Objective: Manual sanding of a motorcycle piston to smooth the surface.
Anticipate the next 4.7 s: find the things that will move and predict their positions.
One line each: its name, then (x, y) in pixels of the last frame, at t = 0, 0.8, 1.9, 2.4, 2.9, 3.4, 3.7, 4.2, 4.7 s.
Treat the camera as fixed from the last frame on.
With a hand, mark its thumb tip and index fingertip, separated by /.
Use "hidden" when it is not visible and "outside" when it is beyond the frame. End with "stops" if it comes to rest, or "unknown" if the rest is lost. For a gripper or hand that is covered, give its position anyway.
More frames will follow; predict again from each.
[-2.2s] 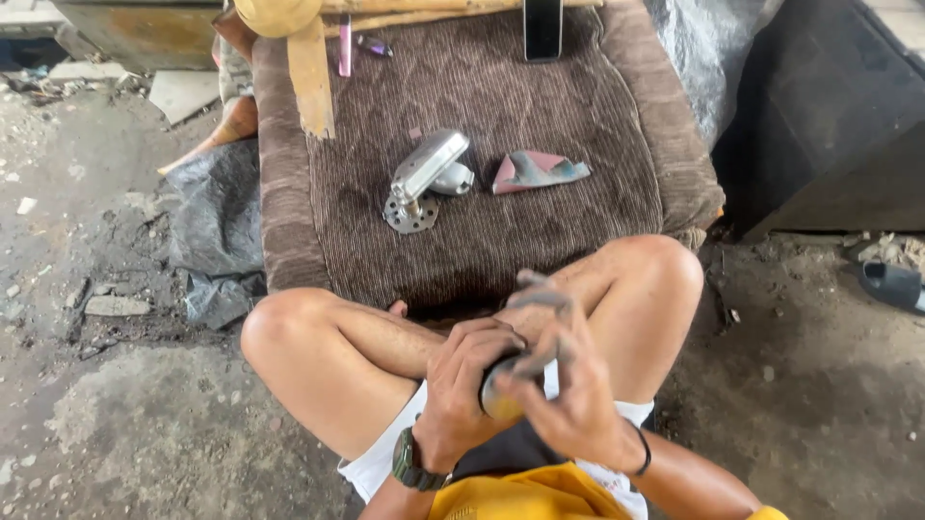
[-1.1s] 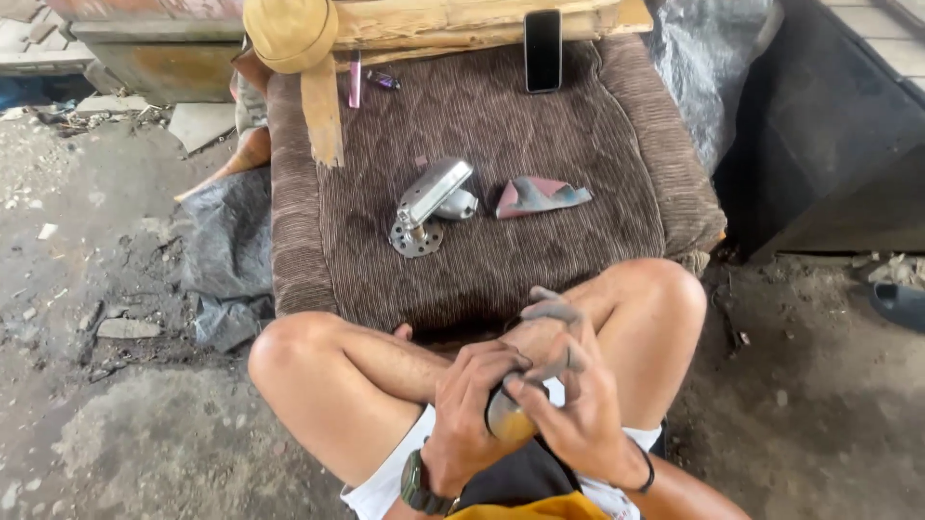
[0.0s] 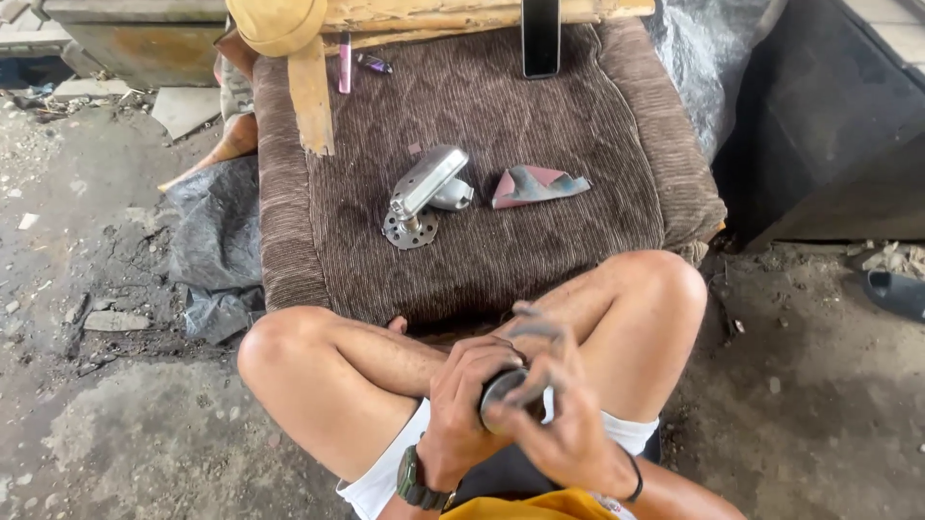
round domed silver metal piston: (506, 400) (503, 402) (500, 409) (497, 407) (497, 405) (489, 404) (488, 405) (495, 409) (488, 404)
small dark folded sandpaper piece: hidden (503, 380) (507, 380) (504, 377) (504, 394) (501, 405) (502, 391) stops
left hand: (528, 389)/(514, 361) (527, 384)/(511, 359) (533, 388)/(508, 361) (529, 385)/(507, 359) (524, 382)/(506, 362) (526, 387)/(499, 360) (527, 383)/(493, 359) (540, 397)/(504, 364) (530, 384)/(498, 356)
right hand: (487, 411)/(519, 411) (494, 395)/(521, 395) (498, 387)/(529, 389) (494, 386)/(526, 388) (494, 402)/(521, 399) (493, 411)/(523, 405) (495, 398)/(522, 392) stops

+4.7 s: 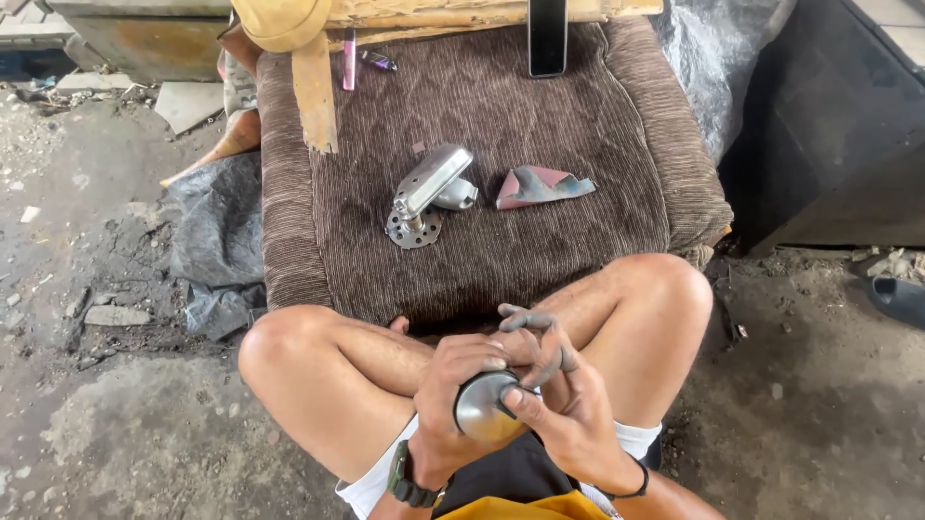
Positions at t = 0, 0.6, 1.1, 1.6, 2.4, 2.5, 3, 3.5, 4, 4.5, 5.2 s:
round domed silver metal piston: (488, 409) (504, 399) (506, 407) (519, 413) (502, 407) (504, 404) (503, 406) (501, 407) (490, 403) (493, 379) (485, 388)
small dark folded sandpaper piece: (509, 399) (514, 368) (506, 415) (519, 426) hidden hidden hidden hidden hidden hidden (499, 404)
left hand: (531, 390)/(499, 361) (539, 390)/(509, 345) (545, 399)/(528, 378) (560, 418)/(539, 398) (538, 408)/(510, 358) (536, 413)/(510, 357) (545, 424)/(513, 360) (537, 416)/(510, 366) (531, 406)/(501, 357) (526, 373)/(501, 336) (523, 395)/(495, 344)
right hand: (502, 403)/(528, 396) (508, 378)/(536, 344) (498, 411)/(512, 331) (512, 418)/(533, 332) (511, 458)/(502, 388) (509, 471)/(492, 403) (519, 464)/(497, 401) (510, 485)/(480, 430) (521, 462)/(496, 398) (531, 439)/(509, 386) (524, 462)/(499, 420)

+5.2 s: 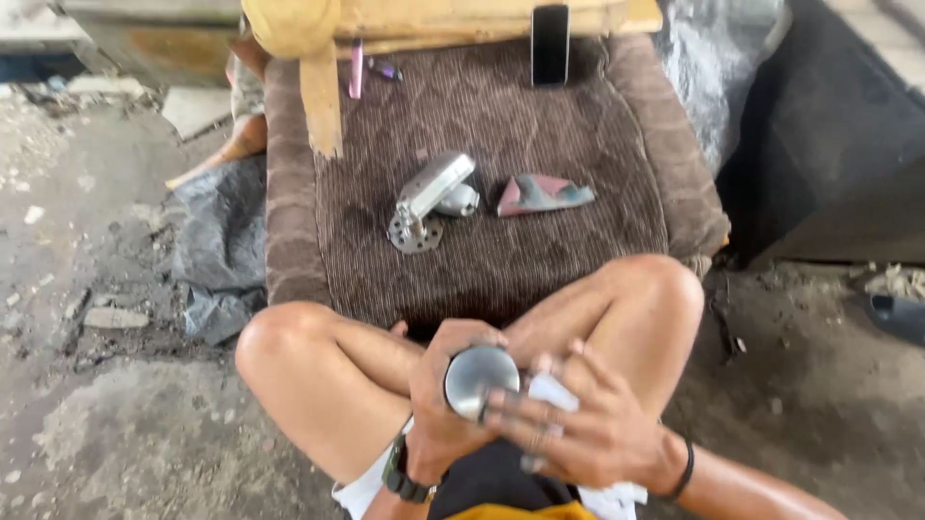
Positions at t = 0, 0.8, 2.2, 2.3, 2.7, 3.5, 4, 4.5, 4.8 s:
round domed silver metal piston: (481, 383) (480, 386) (474, 368) (477, 366) (481, 360) stops
small dark folded sandpaper piece: (496, 400) (501, 387) (504, 377) (493, 383) hidden hidden hidden hidden hidden
left hand: (519, 390)/(492, 339) (528, 396)/(490, 338) (524, 380)/(485, 330) (514, 378)/(485, 329) (513, 361)/(489, 322) (507, 355)/(485, 318) (512, 360)/(488, 325) (506, 352)/(485, 317) (507, 347)/(487, 319)
right hand: (520, 457)/(495, 415) (526, 430)/(502, 393) (531, 413)/(507, 375) (529, 419)/(505, 390) (535, 411)/(511, 382) (530, 398)/(503, 377) (533, 405)/(508, 381) (531, 406)/(515, 382) (533, 386)/(515, 370)

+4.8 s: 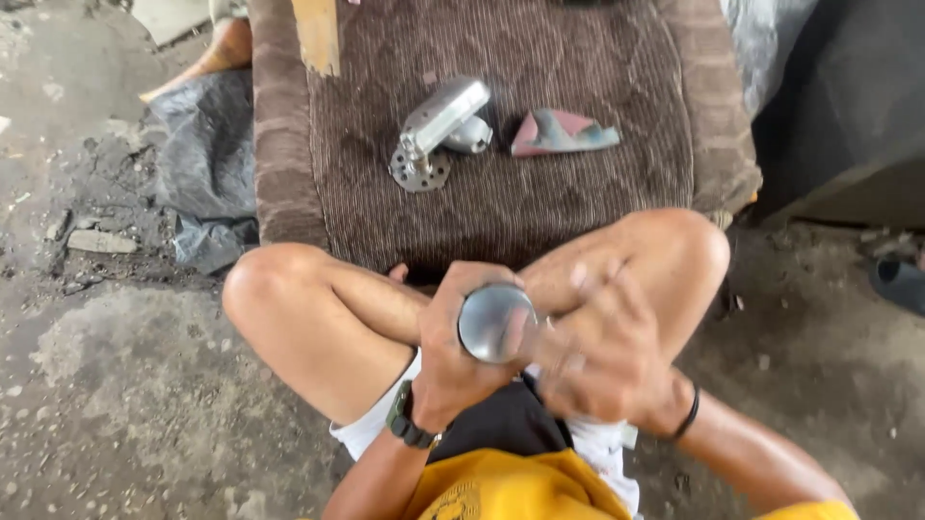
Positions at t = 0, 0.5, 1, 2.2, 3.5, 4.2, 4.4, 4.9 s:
round domed silver metal piston: (496, 324) (504, 326) (514, 338) (518, 355) (499, 352) (496, 346) stops
left hand: (528, 314)/(509, 283) (529, 335)/(515, 286) (544, 337)/(525, 298) (544, 365)/(531, 315) (540, 366)/(519, 314) (539, 370)/(516, 307) (538, 370)/(517, 304) (545, 366)/(521, 301)
right hand: (548, 354)/(531, 337) (526, 380)/(498, 355) (536, 369)/(522, 349) (531, 398)/(511, 381) (529, 403)/(513, 366) (539, 381)/(519, 343) (538, 384)/(519, 341) (533, 391)/(520, 355)

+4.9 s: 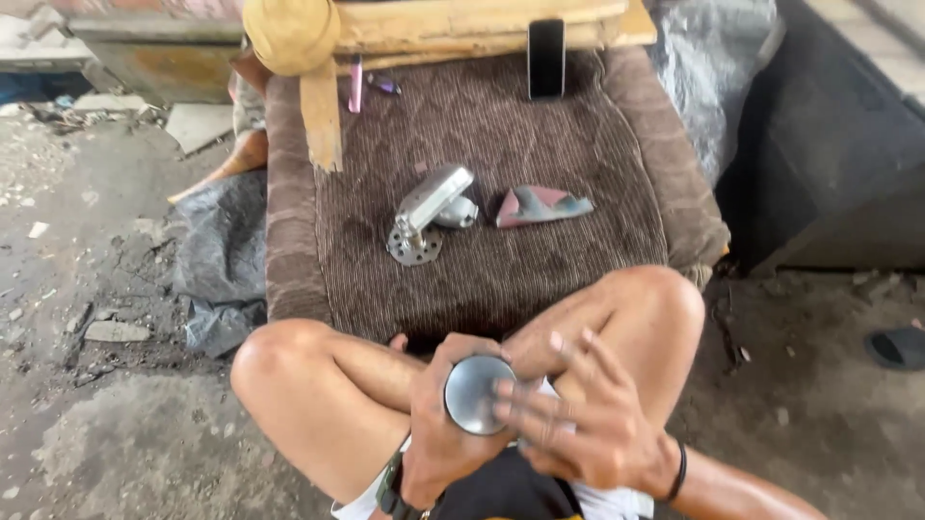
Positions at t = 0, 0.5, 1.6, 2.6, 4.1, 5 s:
round domed silver metal piston: (481, 394) (478, 392) (474, 391) (479, 398) (494, 413) (478, 409)
small dark folded sandpaper piece: hidden hidden hidden (495, 389) hidden (499, 421)
left hand: (525, 414)/(496, 354) (516, 419)/(492, 356) (515, 411)/(488, 349) (518, 421)/(490, 359) (525, 438)/(511, 370) (524, 430)/(496, 370)
right hand: (518, 441)/(502, 406) (523, 422)/(503, 390) (528, 417)/(506, 390) (516, 426)/(494, 390) (516, 441)/(491, 418) (529, 464)/(499, 429)

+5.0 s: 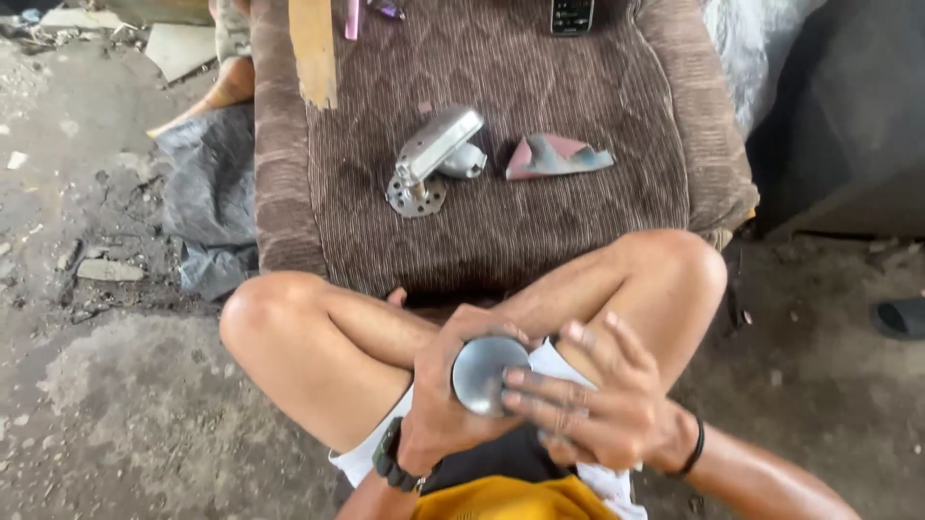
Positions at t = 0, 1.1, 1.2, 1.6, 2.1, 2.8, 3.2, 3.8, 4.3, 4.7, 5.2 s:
round domed silver metal piston: (490, 376) (491, 371) (493, 378) (491, 363) (494, 353) (492, 299) (491, 204) (481, 171) (483, 177) (484, 193) (471, 201)
small dark folded sandpaper piece: (510, 386) hidden hidden (510, 379) (506, 373) (523, 288) (522, 192) (508, 193) (507, 193) (507, 193) (497, 210)
left hand: (538, 397)/(511, 336) (529, 400)/(508, 331) (535, 398)/(512, 338) (531, 385)/(508, 325) (523, 355)/(505, 314) (536, 318)/(503, 262) (528, 216)/(500, 166) (520, 173)/(485, 138) (522, 178)/(487, 147) (523, 188)/(489, 161) (511, 194)/(475, 169)
right hand: (541, 431)/(510, 394) (542, 393)/(518, 366) (538, 424)/(506, 397) (524, 416)/(510, 388) (527, 397)/(512, 377) (511, 297)/(522, 271) (519, 195)/(531, 176) (502, 185)/(521, 196) (510, 185)/(520, 196) (512, 184)/(527, 203) (498, 196)/(521, 216)

